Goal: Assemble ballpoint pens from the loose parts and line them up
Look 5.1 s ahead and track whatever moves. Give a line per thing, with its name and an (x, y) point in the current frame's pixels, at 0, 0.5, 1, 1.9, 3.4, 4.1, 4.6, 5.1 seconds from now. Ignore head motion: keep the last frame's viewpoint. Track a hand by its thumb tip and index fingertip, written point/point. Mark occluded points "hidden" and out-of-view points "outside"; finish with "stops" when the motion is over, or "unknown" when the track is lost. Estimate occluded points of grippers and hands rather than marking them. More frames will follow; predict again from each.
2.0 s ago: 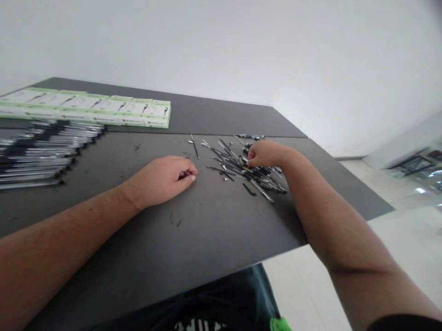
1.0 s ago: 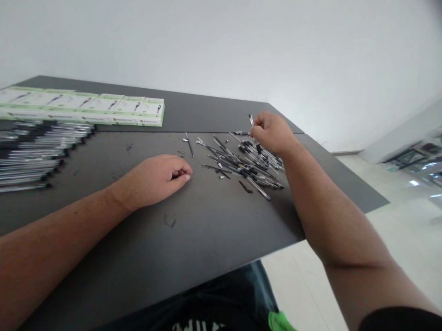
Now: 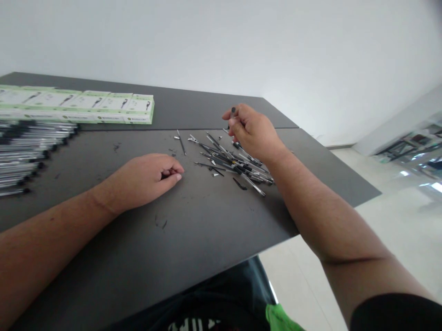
clear pen barrel with black grip: (233, 115) (186, 149) (194, 144) (192, 151) (207, 150) (224, 137) (220, 147) (220, 149)
right hand: (232, 123)/(223, 119) (195, 161)/(188, 166) (206, 161)/(186, 127) (210, 161)/(195, 155) (214, 156)/(211, 155) (229, 147)/(227, 146) (230, 161)/(225, 156) (232, 159)/(225, 155)

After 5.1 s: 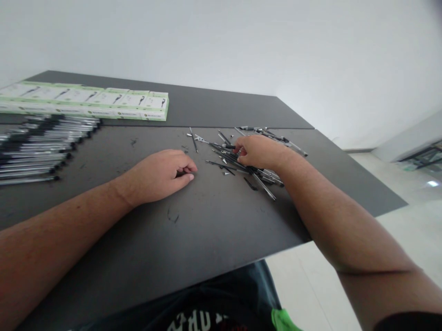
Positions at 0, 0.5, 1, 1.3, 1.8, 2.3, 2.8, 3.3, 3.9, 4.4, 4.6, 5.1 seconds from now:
clear pen barrel with black grip: (231, 147) (235, 142) (214, 151) (212, 154) (211, 159) (210, 161) (210, 160) (210, 159) (210, 157) (215, 148) stops
thin black ink refill: hidden hidden (206, 160) (207, 164) (207, 169) (206, 170) (207, 171) (206, 165) (202, 169) (194, 155) (183, 142) (184, 142)
left hand: (192, 176)/(193, 173) (192, 176)/(193, 174) (199, 167)/(200, 164) (200, 168)/(198, 166) (199, 167)/(194, 170) (199, 168)/(193, 171) (200, 167)/(194, 169) (196, 162)/(193, 162) (187, 163)/(184, 164) (173, 148)/(172, 152) (163, 139)/(159, 144) (161, 139)/(158, 142)
right hand: (243, 158)/(236, 154) (246, 154)/(237, 148) (218, 168)/(213, 162) (218, 170)/(212, 163) (217, 174)/(210, 168) (217, 175)/(210, 170) (217, 175)/(210, 169) (216, 172)/(212, 167) (214, 171)/(210, 163) (221, 151)/(219, 156) stops

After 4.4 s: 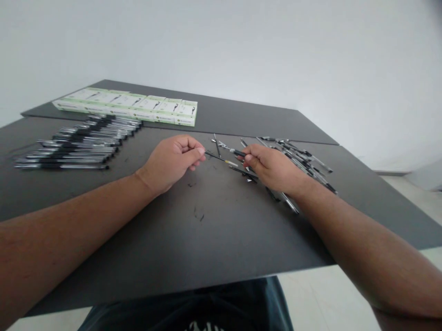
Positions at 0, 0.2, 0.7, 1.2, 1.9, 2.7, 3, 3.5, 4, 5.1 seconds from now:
clear pen barrel with black grip: (240, 154) (243, 150) (242, 153) (240, 159) (242, 161) (249, 157) (246, 162) stops
thin black ink refill: (220, 159) (212, 146) (213, 145) (225, 164) (227, 160) (236, 168) stops
left hand: (204, 151)/(201, 154) (197, 142)/(193, 145) (196, 141)/(192, 144) (214, 158)/(210, 159) (208, 157)/(207, 148) (209, 160)/(209, 152) (209, 160)/(208, 153) (210, 162)/(210, 154) stops
right hand: (246, 157)/(243, 162) (249, 154)/(245, 159) (248, 156)/(244, 161) (239, 170)/(240, 168) (243, 169)/(243, 171) (254, 166)/(252, 164) (258, 176)/(252, 171) stops

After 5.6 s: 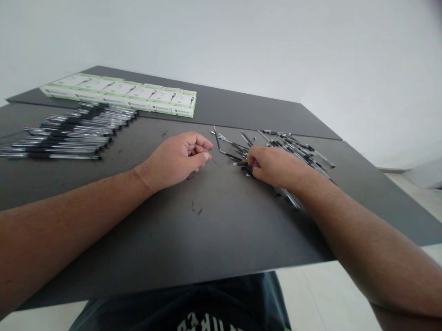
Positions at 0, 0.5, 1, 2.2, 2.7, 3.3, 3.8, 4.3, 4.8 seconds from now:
clear pen barrel with black grip: (247, 157) (247, 157) (247, 158) (236, 167) (235, 166) (240, 153) (241, 153) (237, 154) (243, 144)
thin black ink refill: hidden hidden (240, 167) (219, 167) (226, 173) (222, 158) (224, 153) (216, 143) (205, 128)
left hand: (210, 158)/(210, 149) (211, 158)/(211, 150) (211, 158)/(211, 150) (212, 173)/(216, 167) (217, 168)/(215, 171) (202, 160)/(202, 160) (210, 147)/(205, 146) (201, 131)/(197, 134) (183, 116)/(177, 120)
right hand: (258, 168)/(251, 165) (259, 168)/(252, 165) (258, 171)/(250, 165) (246, 169)/(239, 167) (243, 168)/(237, 166) (241, 160)/(240, 160) (240, 160)/(240, 162) (239, 159)/(238, 158) (247, 145)/(246, 152)

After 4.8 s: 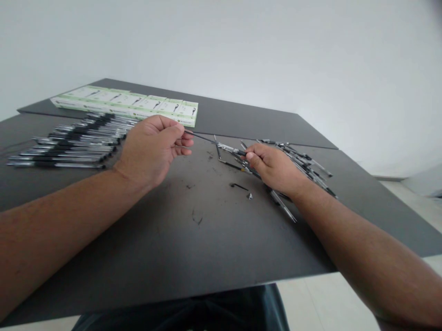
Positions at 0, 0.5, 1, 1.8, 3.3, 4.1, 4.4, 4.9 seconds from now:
clear pen barrel with black grip: (242, 154) (242, 154) (242, 155) (242, 155) (229, 172) stops
thin black ink refill: (207, 139) (209, 141) (209, 142) (209, 142) (214, 172) hidden hidden hidden
left hand: (187, 128)/(181, 131) (188, 130)/(183, 133) (188, 129)/(183, 133) (189, 130)/(182, 133) (219, 179)/(220, 169) (213, 175)/(210, 176) stops
right hand: (247, 155)/(246, 162) (246, 155)/(245, 162) (246, 156)/(246, 163) (246, 156)/(246, 163) (237, 175)/(232, 173) (235, 175)/(229, 174) (239, 178)/(238, 173) (237, 178)/(236, 177)

